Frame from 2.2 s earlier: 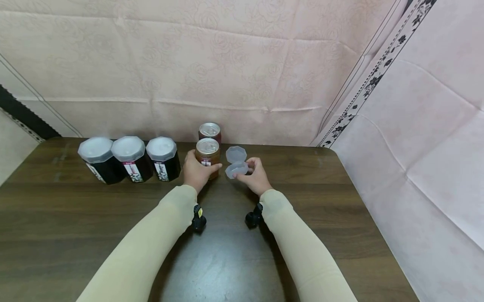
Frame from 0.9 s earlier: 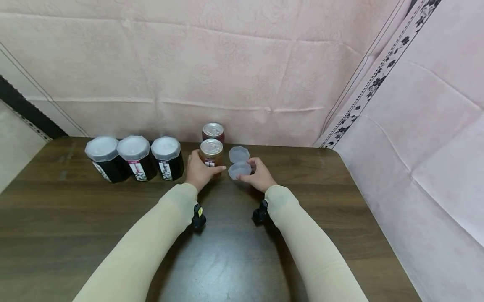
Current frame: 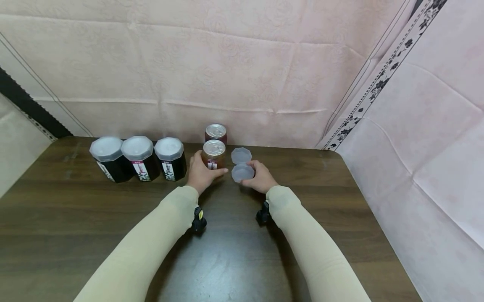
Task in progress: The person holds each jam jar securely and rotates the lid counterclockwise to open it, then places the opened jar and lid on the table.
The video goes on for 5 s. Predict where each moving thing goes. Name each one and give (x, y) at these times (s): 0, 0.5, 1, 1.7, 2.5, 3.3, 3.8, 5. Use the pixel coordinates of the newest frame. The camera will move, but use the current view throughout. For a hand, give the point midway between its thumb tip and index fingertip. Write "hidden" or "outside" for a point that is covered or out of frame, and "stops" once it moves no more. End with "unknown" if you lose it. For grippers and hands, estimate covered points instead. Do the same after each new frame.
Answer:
left hand: (212, 159) (212, 159) (212, 160) (208, 164) (200, 171) (188, 179) (168, 178) (127, 179)
right hand: (242, 172) (242, 173) (242, 174) (244, 174) (251, 175) (248, 179) (245, 181) (235, 185)

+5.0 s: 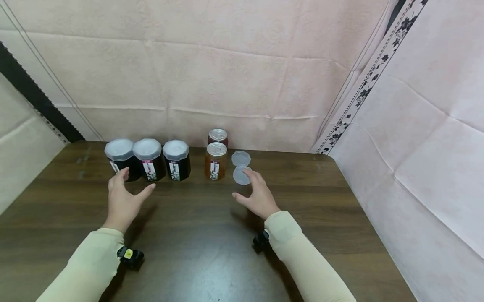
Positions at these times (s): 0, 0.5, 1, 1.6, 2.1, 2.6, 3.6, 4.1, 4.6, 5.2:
left hand: (138, 176) (128, 176) (122, 177) (115, 175) (113, 172) (114, 168) (115, 162) (123, 159) stops
right hand: (236, 182) (232, 183) (225, 184) (217, 183) (209, 185) (204, 185) unknown

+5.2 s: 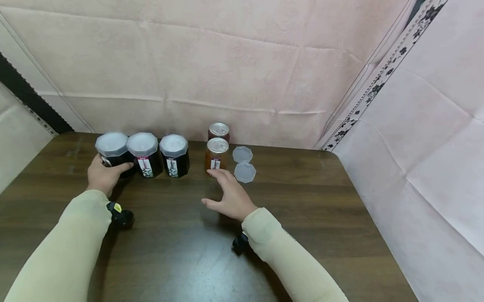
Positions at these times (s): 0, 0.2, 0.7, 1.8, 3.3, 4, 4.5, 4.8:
dark jam jar: (119, 159) (118, 160) (108, 165) (106, 170) (156, 179) (171, 179) (177, 181) (180, 181)
translucent plastic lid: (112, 143) (110, 144) (101, 148) (98, 156) (157, 166) (178, 169) (186, 172) (188, 172)
left hand: (119, 156) (119, 157) (110, 160) (105, 167) (154, 177) (172, 179) (177, 180) (178, 181)

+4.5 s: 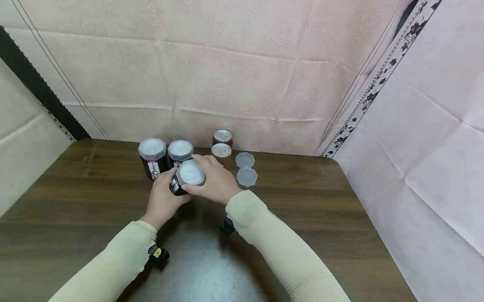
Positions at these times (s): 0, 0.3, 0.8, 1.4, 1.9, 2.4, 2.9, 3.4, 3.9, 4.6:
dark jam jar: (184, 181) (186, 181) (189, 183) (190, 185) (190, 186) (190, 186) (191, 188) (194, 189) (196, 192) (198, 195)
translucent plastic lid: (191, 173) (193, 173) (196, 173) (197, 174) (198, 176) (199, 176) (200, 177) (203, 178) (206, 182) (210, 187)
left hand: (183, 181) (184, 182) (188, 183) (189, 184) (190, 184) (190, 186) (192, 188) (196, 190) (198, 192) (201, 196)
right hand: (186, 171) (187, 170) (190, 170) (190, 173) (190, 173) (191, 174) (191, 175) (194, 178) (196, 181) (199, 187)

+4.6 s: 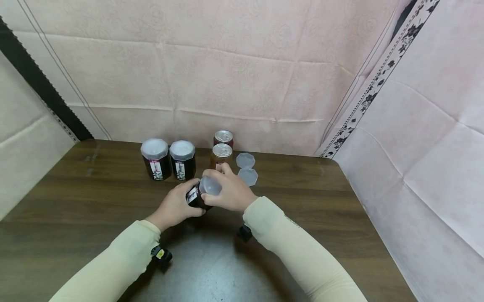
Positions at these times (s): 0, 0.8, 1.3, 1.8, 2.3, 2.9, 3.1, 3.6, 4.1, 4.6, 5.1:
dark jam jar: (199, 195) (200, 199) (201, 200) (203, 196) (206, 193) (208, 190) (207, 190) (207, 188) (206, 185) (208, 184) (209, 181)
translucent plastic lid: (211, 186) (213, 192) (216, 192) (228, 187) (234, 187) (239, 187) (240, 186) (243, 186) (245, 185) stops
left hand: (202, 195) (203, 199) (202, 200) (201, 197) (204, 194) (205, 192) (206, 192) (205, 190) (205, 187) (206, 186) (207, 183)
right hand: (200, 186) (202, 192) (205, 192) (217, 186) (222, 187) (228, 186) (230, 185) (233, 185) (235, 184) (237, 182) (240, 181)

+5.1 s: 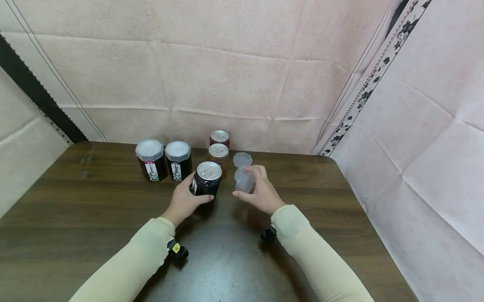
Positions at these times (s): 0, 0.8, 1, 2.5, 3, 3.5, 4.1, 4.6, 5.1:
dark jam jar: (206, 181) (211, 179) (212, 180) stops
left hand: (204, 184) (210, 182) (210, 181) (213, 180) stops
right hand: (237, 181) (240, 181) (241, 180) (246, 184) stops

